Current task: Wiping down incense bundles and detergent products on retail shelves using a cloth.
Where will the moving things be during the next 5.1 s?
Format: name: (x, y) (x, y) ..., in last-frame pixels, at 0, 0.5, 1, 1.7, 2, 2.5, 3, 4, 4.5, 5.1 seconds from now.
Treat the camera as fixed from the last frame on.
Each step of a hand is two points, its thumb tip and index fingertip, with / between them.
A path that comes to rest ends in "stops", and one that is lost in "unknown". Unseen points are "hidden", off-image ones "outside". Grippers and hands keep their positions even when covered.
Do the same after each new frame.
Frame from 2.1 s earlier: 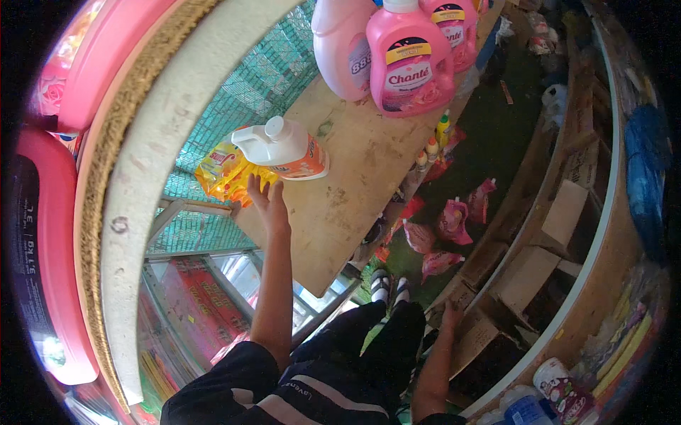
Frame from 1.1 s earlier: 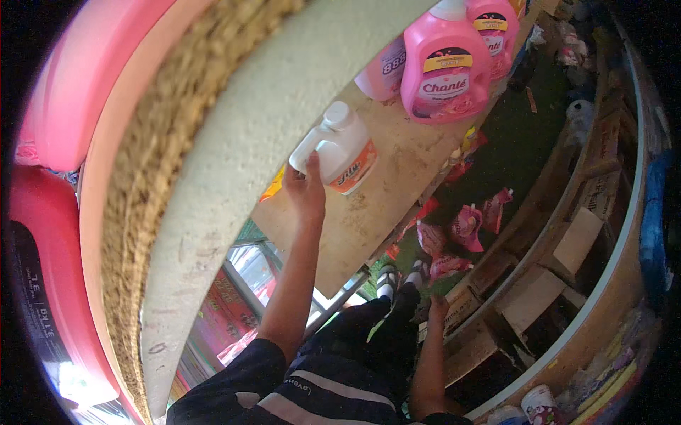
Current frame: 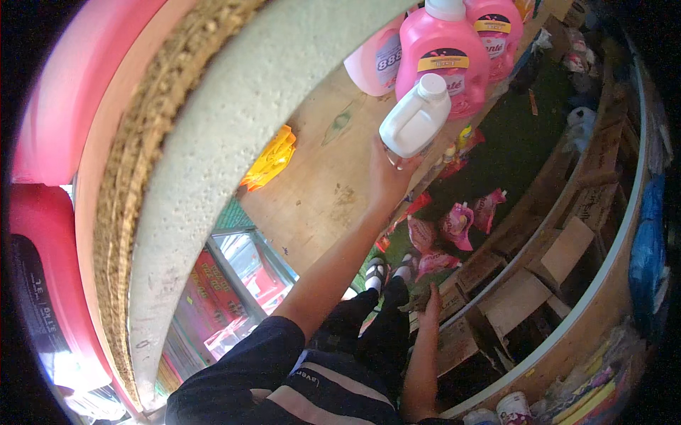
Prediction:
grey-brown wiping cloth: (419, 299) (417, 296) (417, 296) (384, 300) (394, 319) (396, 328) (415, 311) (451, 272) (435, 278) (457, 303)
yellow Joins detergent bag: (268, 157) (268, 157) (255, 156) (363, 242) (386, 245) (395, 255) (423, 282) (412, 309) (422, 306) (417, 287)
left hand: (422, 158)/(390, 129) (214, 178)/(222, 182) (217, 171)/(224, 180) (308, 195)/(322, 199) (352, 223)/(391, 222) (380, 226)/(420, 232) (411, 262)/(447, 269) (399, 271)/(433, 270) (411, 272)/(442, 282) (390, 254)/(427, 256)
right hand: (434, 283)/(426, 282) (433, 282)/(424, 282) (434, 280)/(425, 280) (392, 275)/(390, 257) (409, 282)/(405, 271) (384, 323)/(403, 311) (388, 285)/(406, 256) (447, 262)/(464, 262) (439, 267)/(465, 243) (445, 293)/(462, 268)

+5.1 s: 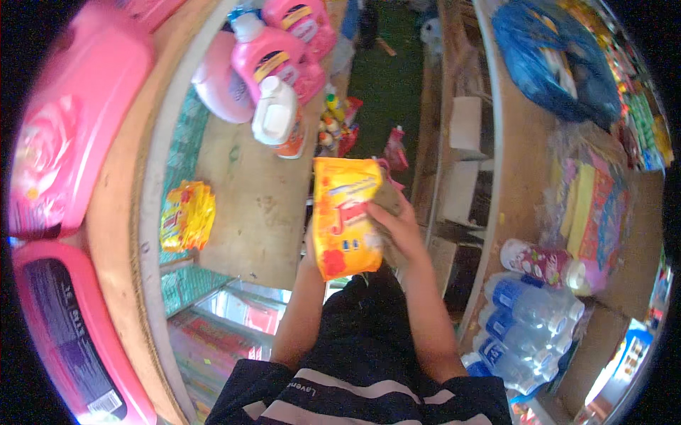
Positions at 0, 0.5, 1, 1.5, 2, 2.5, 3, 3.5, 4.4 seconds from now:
grey-brown wiping cloth: (388, 210) (378, 228) (355, 224) (358, 212) (377, 211) (340, 257) (300, 251) (320, 226) hidden
yellow Joins detergent bag: (347, 217) (328, 191) (320, 235) (337, 224) (345, 223) (289, 207) (268, 218) (275, 209) (275, 209)
yellow Joins detergent bag: (181, 217) (181, 217) (181, 217) (181, 217) (181, 217) (181, 217) (177, 219) (194, 213) (319, 196)
left hand: (315, 210)/(344, 196) (358, 209)/(322, 174) (321, 221)/(357, 196) (311, 217)/(344, 196) (350, 222)/(355, 201) (269, 210)/(265, 203) (176, 243)/(184, 242) (181, 242)/(185, 241) (274, 213)/(305, 182)
right hand: (370, 207)/(375, 185) (364, 219)/(382, 195) (342, 212)/(353, 171) (349, 197)/(359, 165) (363, 188)/(373, 166) (315, 238)/(313, 226) (289, 254)/(304, 251) (309, 229)/(318, 223) (319, 205)/(326, 166)

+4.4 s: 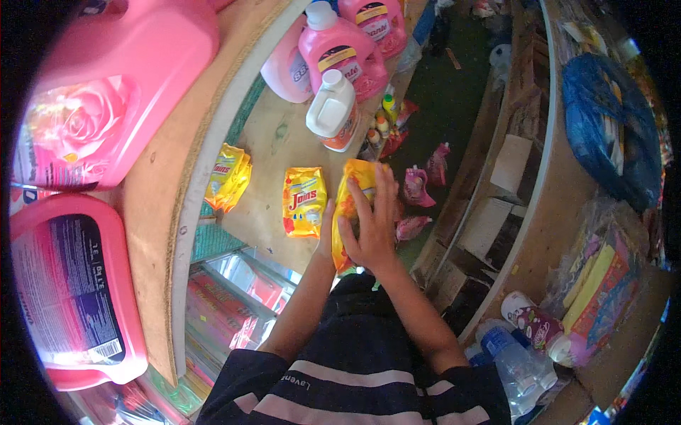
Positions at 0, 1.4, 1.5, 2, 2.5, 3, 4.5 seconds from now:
grey-brown wiping cloth: hidden (373, 219) (387, 208) (361, 191) (327, 170) (404, 195) (356, 165)
yellow Joins detergent bag: (352, 207) (325, 198) (329, 208) (357, 222) (379, 224) (380, 215) (372, 197)
left hand: (305, 203)/(342, 181) (314, 193)/(331, 177) (327, 204)/(341, 186) (347, 213)/(348, 194) (321, 173)/(319, 158) (399, 202)/(413, 177) (358, 184)/(355, 155)
right hand: (350, 209)/(366, 175) (377, 209)/(386, 190) (396, 198)/(391, 184) (352, 201)/(369, 175) (424, 215)/(391, 195) (409, 203)/(379, 186) (400, 190)/(367, 174)

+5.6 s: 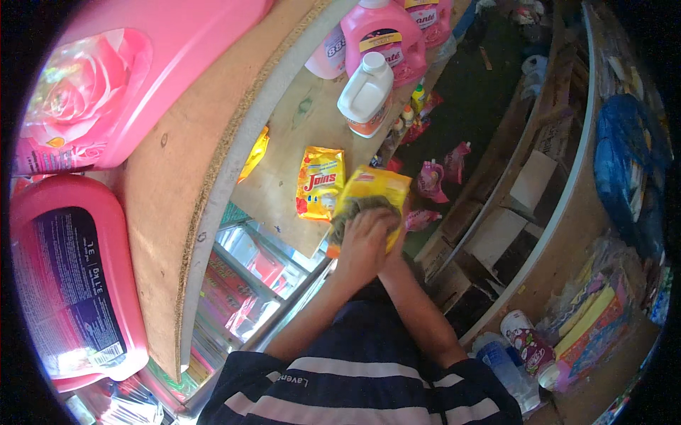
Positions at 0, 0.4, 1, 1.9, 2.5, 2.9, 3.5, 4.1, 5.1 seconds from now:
grey-brown wiping cloth: (360, 215) (320, 258) (295, 215) (245, 194) (261, 196) (328, 264) (333, 226) (368, 226) (371, 218)
yellow Joins detergent bag: (370, 207) (353, 188) (311, 178) (332, 162) stops
yellow Joins detergent bag: (254, 154) (254, 154) (254, 154) (254, 154) (258, 153) (296, 199) (361, 205) (377, 191) (380, 184)
left hand: (386, 231)/(389, 219) (300, 226)/(315, 219) (298, 196)/(285, 188) (236, 178)/(243, 177) (234, 183)/(246, 177) (306, 248)/(317, 254) (334, 228)/(333, 216) (387, 252)/(393, 219) (387, 260)/(397, 220)
right hand: (404, 218)/(388, 197) (355, 183)/(382, 164) (318, 214)/(325, 188) (352, 234)/(360, 218) (345, 228)/(344, 221) (357, 191)/(320, 186) (395, 197)/(367, 185) (409, 193)/(381, 179) (410, 191)/(379, 177)

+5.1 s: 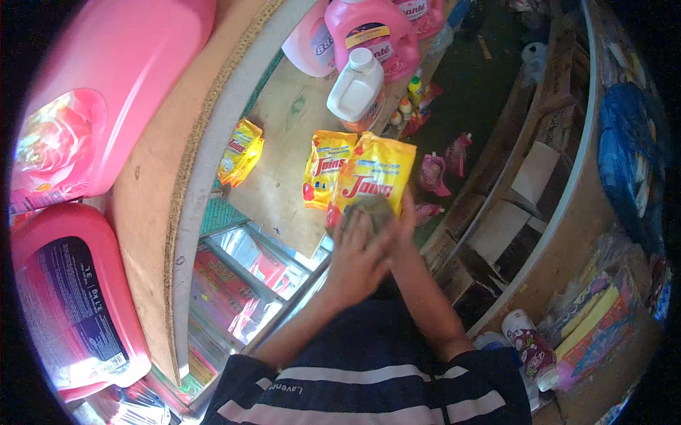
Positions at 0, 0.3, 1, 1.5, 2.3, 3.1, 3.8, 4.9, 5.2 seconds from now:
grey-brown wiping cloth: (367, 220) (361, 181) (308, 226) (344, 192) (357, 176) (346, 182) (302, 219) (368, 219) (367, 217)
yellow Joins detergent bag: (372, 188) (353, 239) (353, 215) (367, 207) (362, 226) (355, 227) (326, 167) (330, 163) (330, 163)
yellow Joins detergent bag: (239, 151) (239, 151) (239, 151) (239, 151) (239, 151) (239, 151) (239, 151) (253, 151) (246, 166)
left hand: (385, 262)/(394, 222) (381, 203)/(366, 150) (314, 226)/(324, 190) (334, 218)/(332, 185) (363, 191)/(366, 156) (357, 191)/(355, 160) (307, 209)/(312, 207) (230, 176)/(237, 180) (225, 193)/(226, 187)
right hand: (407, 191)/(375, 177) (382, 207)/(348, 187) (385, 217)/(372, 187) (399, 197)/(370, 184) (388, 195)/(355, 187) (380, 203)/(351, 194) (312, 204)/(322, 176) (367, 215)/(374, 205) (363, 211)/(366, 202)

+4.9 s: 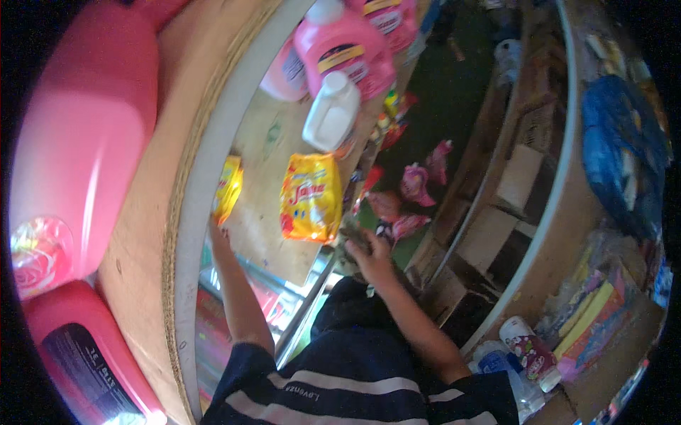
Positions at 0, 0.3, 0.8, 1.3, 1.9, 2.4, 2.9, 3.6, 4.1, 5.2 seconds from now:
grey-brown wiping cloth: (351, 246) (350, 245) (330, 229) (405, 177) (334, 229) (349, 227) (376, 156) (379, 195) (380, 182) (359, 240)
yellow Joins detergent bag: (227, 189) (222, 206) (263, 263) (325, 269) (312, 253) hidden hidden (419, 291) (412, 281) (322, 273)
left hand: (207, 213)/(215, 216) (205, 232)/(204, 226) (217, 260)/(222, 226) (282, 237)/(320, 217) (313, 228)/(326, 197) unknown
right hand: (350, 243)/(355, 231) (345, 241)/(347, 230) (339, 223)/(335, 211) (402, 189)/(410, 173) (337, 218)/(334, 181) (344, 210)/(337, 177) (357, 195)/(363, 158) (379, 205)/(375, 167) (372, 209)/(376, 174) (356, 261)/(359, 234)

